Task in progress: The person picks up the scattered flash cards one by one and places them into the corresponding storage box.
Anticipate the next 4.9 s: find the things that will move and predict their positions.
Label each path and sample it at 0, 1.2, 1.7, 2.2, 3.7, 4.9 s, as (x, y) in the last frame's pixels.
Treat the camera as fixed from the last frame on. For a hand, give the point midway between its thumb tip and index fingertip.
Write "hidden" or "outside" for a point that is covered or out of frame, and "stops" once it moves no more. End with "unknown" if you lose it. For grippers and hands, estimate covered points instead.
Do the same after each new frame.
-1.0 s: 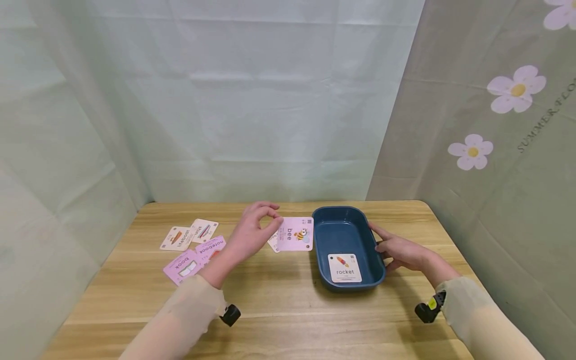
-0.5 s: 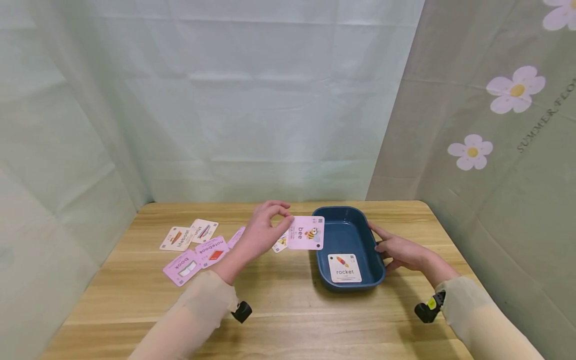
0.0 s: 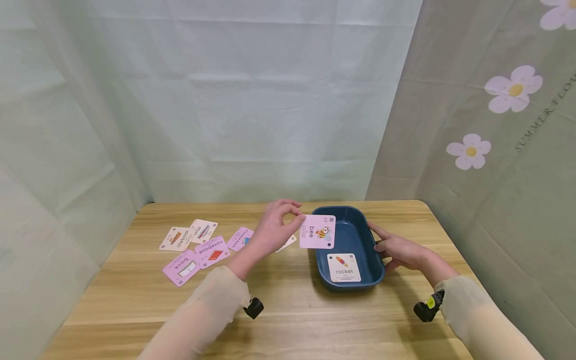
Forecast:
pink bee flash card: (318, 232) (335, 232) (337, 234) (340, 240) (339, 246) (338, 246)
left hand: (293, 220) (313, 219) (317, 221) (322, 227) stops

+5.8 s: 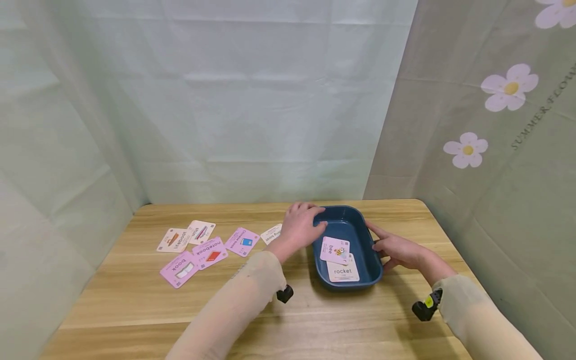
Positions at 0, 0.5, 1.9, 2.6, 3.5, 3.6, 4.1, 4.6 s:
left hand: (316, 216) (310, 210) (273, 206) (240, 205) (200, 222) (199, 225) (197, 236) (203, 245)

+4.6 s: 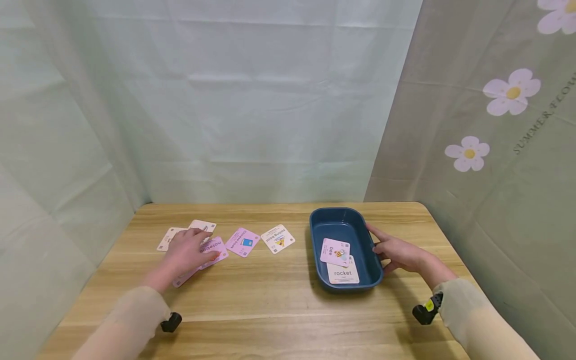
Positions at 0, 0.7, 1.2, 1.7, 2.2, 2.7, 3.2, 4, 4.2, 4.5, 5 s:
left hand: (204, 244) (210, 246) (209, 246) (210, 245) (210, 246) (209, 244) (203, 242) (199, 239) (198, 239) (198, 239) (197, 234)

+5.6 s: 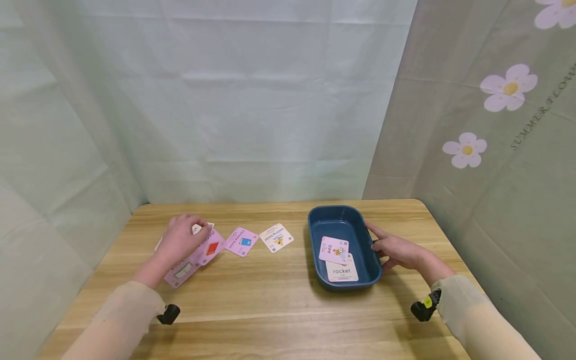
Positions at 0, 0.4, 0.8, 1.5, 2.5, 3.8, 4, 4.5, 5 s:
pink notebook flash card: (209, 247) (213, 242) (218, 239) (235, 233) (254, 228) (280, 220) (283, 220) (295, 220) (304, 219)
left hand: (198, 229) (201, 225) (207, 223) (221, 218) (241, 212) (270, 205) (274, 205) (284, 204) (291, 202)

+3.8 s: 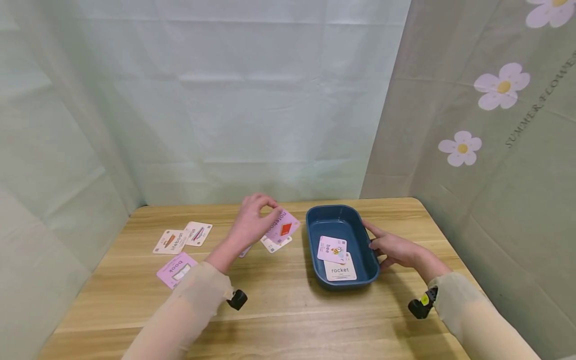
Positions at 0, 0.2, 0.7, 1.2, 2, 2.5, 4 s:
pink notebook flash card: (281, 226) (284, 226) (296, 225) (305, 224) (323, 233) (328, 240) (339, 257)
left hand: (271, 211) (274, 211) (285, 210) (291, 208) (312, 218) (319, 224) (334, 244)

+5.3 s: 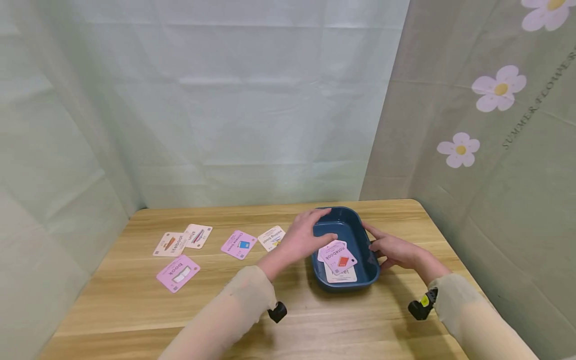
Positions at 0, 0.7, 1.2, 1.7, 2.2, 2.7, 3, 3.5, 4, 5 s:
left hand: (324, 223) (301, 219) (288, 217) (274, 218) (256, 218) (236, 219) (221, 221) (203, 228) (186, 245) (168, 270)

